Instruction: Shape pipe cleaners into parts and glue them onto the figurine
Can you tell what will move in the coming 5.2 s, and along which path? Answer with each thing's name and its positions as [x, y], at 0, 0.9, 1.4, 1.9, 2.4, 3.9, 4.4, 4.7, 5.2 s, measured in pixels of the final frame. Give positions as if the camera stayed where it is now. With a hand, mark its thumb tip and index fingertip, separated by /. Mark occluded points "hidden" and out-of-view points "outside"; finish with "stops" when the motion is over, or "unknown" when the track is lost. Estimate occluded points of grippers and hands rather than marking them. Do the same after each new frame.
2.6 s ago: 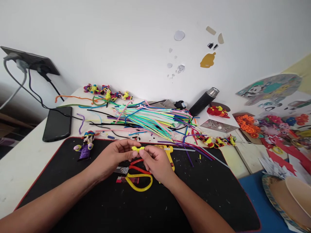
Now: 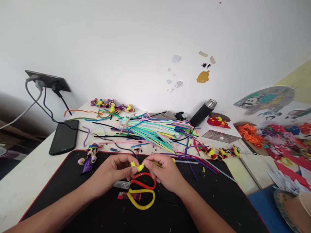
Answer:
yellow pipe cleaner piece: [138, 167] [140, 163] [142, 166] [142, 162] [141, 166] [142, 157] [144, 164] stops
left hand: [140, 168]/[138, 168] [138, 163]/[140, 164] [139, 167]/[145, 167] [142, 162]/[141, 162] [142, 170]/[141, 172] [140, 156]/[140, 155] [141, 162]/[139, 162] [142, 167]/[140, 164] [141, 166]/[140, 166]
right hand: [143, 161]/[141, 167] [141, 167]/[142, 177] [141, 172]/[144, 183] [144, 164]/[143, 163] [142, 166]/[139, 165] [144, 156]/[141, 157] [146, 161]/[142, 162] [147, 161]/[143, 163] [146, 162]/[144, 164]

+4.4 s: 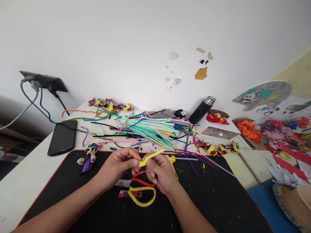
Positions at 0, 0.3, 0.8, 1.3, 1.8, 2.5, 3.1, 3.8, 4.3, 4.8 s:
left hand: [141, 160]/[139, 161] [142, 165]/[141, 162] [142, 164]/[141, 164] [142, 166]/[139, 164] [140, 167]/[139, 168] [142, 167]/[141, 166] [142, 166]/[140, 159] [144, 161]/[141, 159] [141, 159]/[139, 156] [140, 162]/[140, 158]

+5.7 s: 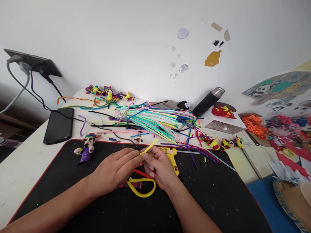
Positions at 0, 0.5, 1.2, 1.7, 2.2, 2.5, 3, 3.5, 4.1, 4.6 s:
yellow pipe cleaner piece: [147, 149] [145, 147] [144, 152] [138, 144] [137, 148] [125, 153] [114, 159] [124, 165] [132, 180] [107, 142]
scissors with red and yellow handles: [138, 179] [138, 179] [138, 179] [138, 179] [133, 180] [133, 180] [132, 181] [138, 182] [142, 197] [144, 197]
left hand: [136, 164]/[145, 157] [135, 167]/[148, 159] [141, 154]/[141, 153] [138, 148]/[134, 145] [136, 152]/[132, 149] [125, 157]/[123, 153] [112, 165]/[111, 159] [118, 169]/[120, 161] [128, 187]/[131, 174] [98, 150]/[102, 144]
right hand: [143, 153]/[142, 154] [143, 153]/[146, 154] [145, 150]/[143, 151] [146, 159]/[142, 160] [140, 186]/[137, 170] [139, 183]/[137, 170] [143, 188]/[139, 174] [133, 199]/[139, 182] [145, 211]/[140, 177] [154, 195]/[133, 171]

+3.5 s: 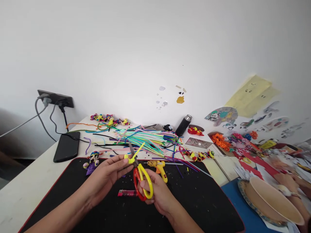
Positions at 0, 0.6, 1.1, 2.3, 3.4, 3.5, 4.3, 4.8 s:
yellow pipe cleaner piece: [132, 159] [138, 165] [123, 145] [131, 149] [128, 147] [129, 147] [131, 153] [133, 155]
scissors with red and yellow handles: [139, 173] [143, 179] [144, 181] [138, 173] [137, 175] [136, 176] [138, 179] [140, 175]
left hand: [129, 160]/[129, 158] [137, 166]/[136, 164] [119, 148]/[119, 147] [121, 157]/[130, 153] [130, 148]/[127, 145] [130, 148]/[128, 146] [134, 153]/[131, 152] [136, 154]/[133, 153]
right hand: [137, 181]/[138, 178] [146, 181]/[139, 172] [150, 174]/[134, 170] [130, 176]/[128, 164] [128, 175]/[128, 166] [128, 175]/[128, 168] [132, 176]/[130, 180] [133, 172]/[131, 176]

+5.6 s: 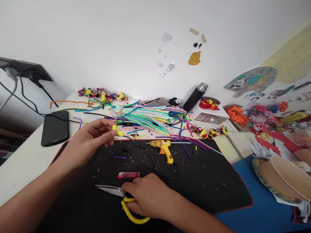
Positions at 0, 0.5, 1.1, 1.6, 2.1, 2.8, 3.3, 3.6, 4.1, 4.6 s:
yellow pipe cleaner piece: [118, 131] [123, 132] [137, 132] [140, 132] [141, 134] [144, 143] [146, 147] [145, 150] [145, 144] [146, 146]
scissors with red and yellow handles: [126, 197] [133, 168] [136, 174] stops
red lighter: [129, 175] [137, 149] stops
left hand: [118, 131]/[115, 127] [124, 132]/[120, 129] [139, 133]/[133, 131] [142, 133]/[138, 132] [143, 135]/[138, 134] [145, 144]/[143, 139] [146, 149]/[143, 146] [145, 151]/[142, 146] [146, 146]/[142, 143] [147, 149]/[143, 146]
right hand: [126, 204]/[127, 192] [134, 171]/[132, 161] [143, 146]/[139, 147] [145, 130]/[142, 135] [147, 133]/[142, 133] [149, 139]/[146, 140] [152, 143]/[148, 144] [152, 145]/[148, 147] [153, 140]/[148, 144] [148, 146]/[145, 142]

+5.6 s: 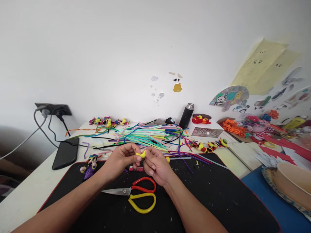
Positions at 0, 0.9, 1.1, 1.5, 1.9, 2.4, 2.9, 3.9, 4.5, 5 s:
left hand: [145, 159]/[140, 155] [143, 159]/[139, 155] [141, 160]/[138, 158] [143, 158]/[141, 150] [142, 152]/[139, 154] [141, 151]/[138, 153] [141, 149]/[138, 153] [142, 153]/[137, 156] [141, 155]/[139, 153] [139, 157]/[138, 156]

